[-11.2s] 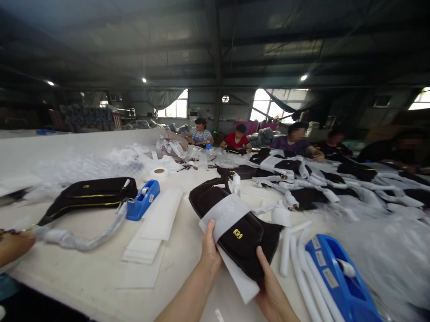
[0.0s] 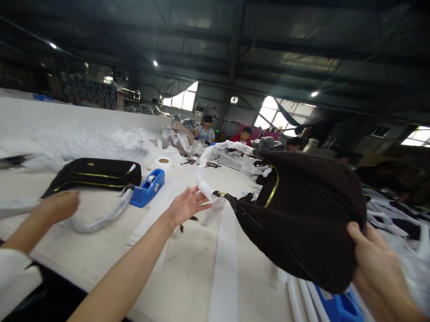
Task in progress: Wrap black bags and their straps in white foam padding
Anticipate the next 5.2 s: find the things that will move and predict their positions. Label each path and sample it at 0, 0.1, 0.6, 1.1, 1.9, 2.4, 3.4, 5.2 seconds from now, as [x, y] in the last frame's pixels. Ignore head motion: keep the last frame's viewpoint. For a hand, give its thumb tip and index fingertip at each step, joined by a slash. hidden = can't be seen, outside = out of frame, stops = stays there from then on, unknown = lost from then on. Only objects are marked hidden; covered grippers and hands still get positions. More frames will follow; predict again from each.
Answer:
black bag with wrapped strap: [302, 215] [281, 242] [254, 275] [257, 271] [250, 280] [250, 279] [248, 270] [251, 254]
left hand: [193, 184]/[208, 188] [208, 184]/[214, 183] [243, 200]/[245, 195] [256, 199]/[255, 196] [239, 231]/[242, 217] [237, 234]/[238, 220] [213, 210]/[217, 210] [223, 207]/[220, 208]
right hand: [346, 219]/[346, 210] [296, 260]/[301, 240] outside/[238, 291] unknown

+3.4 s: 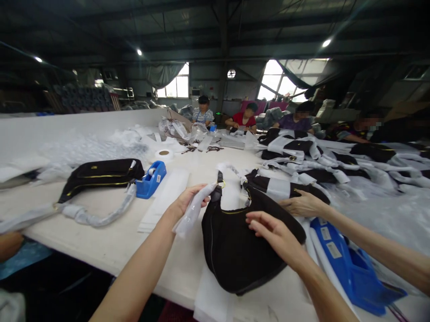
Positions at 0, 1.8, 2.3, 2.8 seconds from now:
black bag with wrapped strap: [247, 240] [254, 225] [250, 218] [250, 233]
left hand: [208, 191]/[213, 190] [223, 186]/[220, 188] [234, 167]/[238, 165] [240, 179]/[248, 173]

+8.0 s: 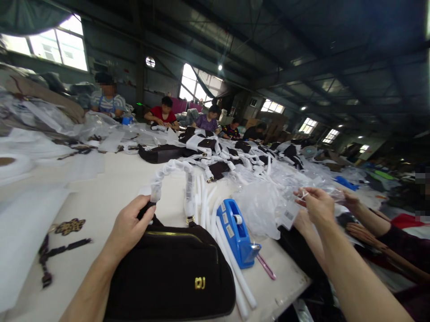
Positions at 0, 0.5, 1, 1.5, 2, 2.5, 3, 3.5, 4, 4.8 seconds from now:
black bag with wrapped strap: [171, 273] [151, 292] [131, 301] [130, 292] [122, 293] [113, 298] [109, 301] [106, 305] [106, 305] [101, 306]
barcode hang tag in plastic sleeve: [290, 213] [255, 207] [208, 246] [184, 235] [177, 220] [164, 216] [161, 215] [160, 221] [157, 222] [150, 220]
left hand: [156, 206]/[157, 203] [150, 209]/[157, 204] [149, 207]/[147, 217] [147, 206]/[145, 187] [139, 209]/[145, 196] [140, 207]/[144, 185] [140, 208]/[142, 186] [138, 204]/[143, 188] [137, 204]/[133, 195] [145, 207]/[138, 203]
right hand: [297, 190]/[302, 191] [251, 187]/[256, 189] [173, 230]/[183, 230] [159, 188]/[161, 188] [160, 202]/[158, 194] [164, 188]/[163, 194] [159, 189]/[161, 190] [157, 202]/[154, 197] [152, 202]/[150, 189] [147, 200]/[144, 202]

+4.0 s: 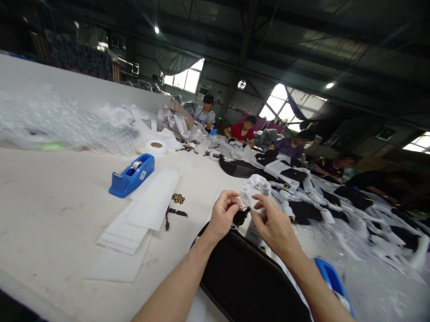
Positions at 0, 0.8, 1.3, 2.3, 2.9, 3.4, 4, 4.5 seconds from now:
black bag with wrapped strap: [249, 279] [248, 278] [248, 278] [248, 278] [248, 278] [248, 278] [248, 278] [253, 269]
barcode hang tag in plastic sleeve: [254, 233] [250, 227] [250, 228] [256, 229] [235, 210] [239, 201] [240, 216] [218, 191]
left hand: [241, 207]/[239, 197] [251, 214]/[244, 207] [242, 209]/[241, 210] [232, 201]/[227, 200] [236, 204]/[228, 199] [228, 196]/[229, 197] [252, 220]/[257, 219] [213, 187]/[215, 184]
right hand: [253, 212]/[250, 199] [249, 208]/[243, 207] [248, 209]/[242, 210] [263, 224]/[248, 207] [245, 208]/[241, 209] [245, 203]/[248, 212] [252, 195]/[249, 199] [255, 187]/[251, 194]

